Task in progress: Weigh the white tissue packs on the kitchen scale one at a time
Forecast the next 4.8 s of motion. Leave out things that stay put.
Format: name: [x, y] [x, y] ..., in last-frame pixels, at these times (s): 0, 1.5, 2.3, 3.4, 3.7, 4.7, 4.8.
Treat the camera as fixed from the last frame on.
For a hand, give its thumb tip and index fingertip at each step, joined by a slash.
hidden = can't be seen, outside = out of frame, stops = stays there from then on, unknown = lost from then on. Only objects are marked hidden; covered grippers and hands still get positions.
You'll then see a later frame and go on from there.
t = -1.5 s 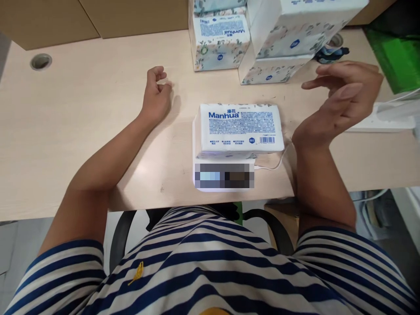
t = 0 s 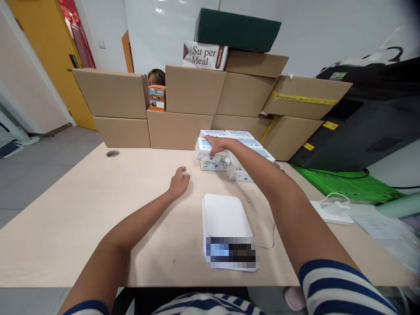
white Manhua tissue pack: [211, 149] [218, 146] [218, 146] [215, 150] [221, 146] [239, 205] [239, 205]
right hand: [209, 160]/[203, 137] [242, 200]/[236, 189] [241, 199]/[235, 191] [212, 163]/[208, 142] [215, 163]/[212, 138] [244, 221]/[238, 174] [273, 199]/[270, 165]

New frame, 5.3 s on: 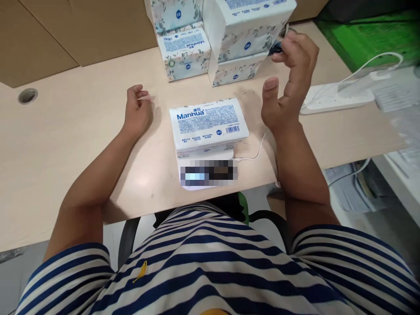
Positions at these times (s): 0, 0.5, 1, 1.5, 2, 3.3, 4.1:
white Manhua tissue pack: [208, 125] [208, 125] [208, 125] [174, 91] [107, 52] [96, 62] [96, 62]
white Manhua tissue pack: [186, 53] [186, 53] [186, 53] [186, 53] [186, 53] [170, 79] [199, 124]
left hand: [149, 96]/[141, 88] [147, 95]/[140, 88] [151, 94]/[142, 89] [146, 101]/[143, 90] [148, 107]/[147, 95] [146, 103]/[144, 93] [130, 89]/[140, 93]
right hand: [268, 87]/[276, 41] [270, 88]/[273, 45] [226, 140]/[221, 70] [185, 116]/[158, 66] [120, 73]/[98, 27] [179, 103]/[164, 66] [207, 146]/[186, 79]

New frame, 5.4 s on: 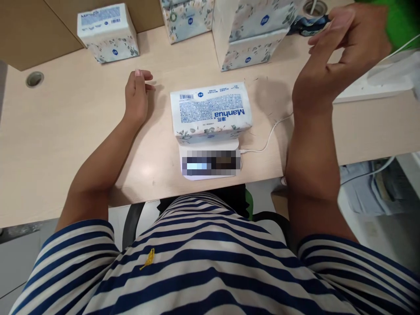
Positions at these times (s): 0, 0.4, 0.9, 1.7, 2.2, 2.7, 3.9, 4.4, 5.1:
white Manhua tissue pack: [211, 112] [211, 112] [192, 114] [94, 17] [89, 19] stops
white Manhua tissue pack: outside outside outside outside outside outside [207, 119] [218, 118] [216, 117]
left hand: [136, 66]/[147, 77] [140, 76]/[155, 89] [169, 149]/[176, 96] [73, 30]/outside [141, 117]/[137, 103] [142, 119]/[139, 105] [138, 109]/[136, 77] [191, 145]/[180, 89] [165, 135]/[169, 86]
right hand: [350, 16]/[310, 34] [325, 41]/[263, 37] [188, 128]/[177, 86] [111, 9]/outside [161, 24]/outside [150, 37]/outside [234, 116]/[222, 47] [224, 148]/[241, 78] [259, 151]/[269, 65]

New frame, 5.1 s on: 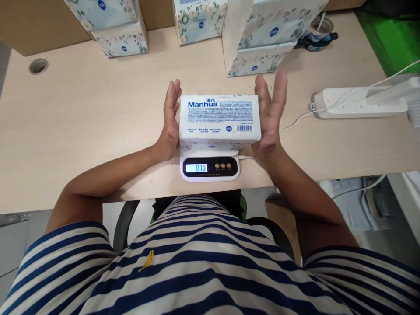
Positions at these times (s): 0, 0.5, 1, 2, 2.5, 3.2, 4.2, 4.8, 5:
white Manhua tissue pack: [219, 121] [219, 121] [219, 121] [123, 86] [110, 57] [113, 61] stops
white Manhua tissue pack: [200, 19] [200, 19] [200, 19] [200, 19] [200, 19] [179, 13] [202, 92] [203, 119] [204, 119]
left hand: [168, 134]/[176, 85] [154, 100]/[174, 86] [155, 106]/[171, 85] [130, 102]/[79, 55] [110, 77]/[82, 51] [90, 60]/[78, 55] outside/[23, 19] [176, 140]/[171, 94] [159, 124]/[168, 105]
right hand: [259, 158]/[276, 74] [265, 115]/[284, 59] [271, 130]/[292, 66] [231, 142]/[257, 94] [235, 129]/[266, 85] [181, 40]/[173, 7] [201, 121]/[178, 58] [205, 140]/[185, 100] [205, 140]/[186, 100]

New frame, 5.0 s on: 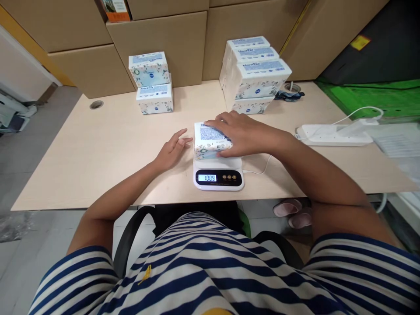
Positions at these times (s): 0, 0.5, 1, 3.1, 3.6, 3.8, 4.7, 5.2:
white Manhua tissue pack: [215, 140] [223, 138] [223, 138] [153, 91] [150, 87] [147, 81] stops
white Manhua tissue pack: [261, 77] [261, 77] [261, 77] [261, 77] [261, 77] [261, 77] [257, 84] [218, 143]
right hand: [216, 155]/[202, 126] [271, 122]/[248, 98] [271, 134]/[272, 101] [156, 101]/[160, 74] [160, 101]/[164, 67] [186, 104]/[183, 71] [250, 105]/[249, 77] [219, 160]/[201, 129]

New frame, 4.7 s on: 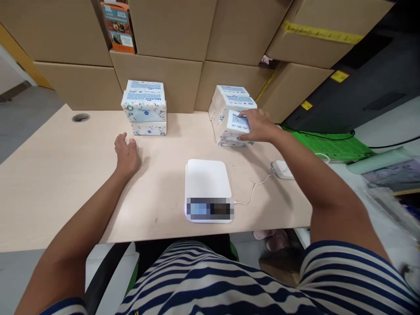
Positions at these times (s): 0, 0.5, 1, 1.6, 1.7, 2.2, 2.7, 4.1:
white Manhua tissue pack: [243, 124] [212, 174] [213, 174] [220, 171] [220, 171] [220, 171] [220, 171] [206, 166]
left hand: [133, 138]/[127, 134] [139, 139]/[130, 133] [142, 143]/[132, 135] [137, 143]/[128, 134] [137, 143]/[128, 134] [137, 145]/[132, 137] [138, 146]/[134, 138] [147, 146]/[127, 133]
right hand: [237, 140]/[236, 117] [212, 190]/[196, 159] [209, 192]/[196, 160] [257, 158]/[259, 136] [259, 158]/[261, 136] [260, 164]/[266, 138] [256, 161]/[261, 135] [207, 184]/[188, 152]

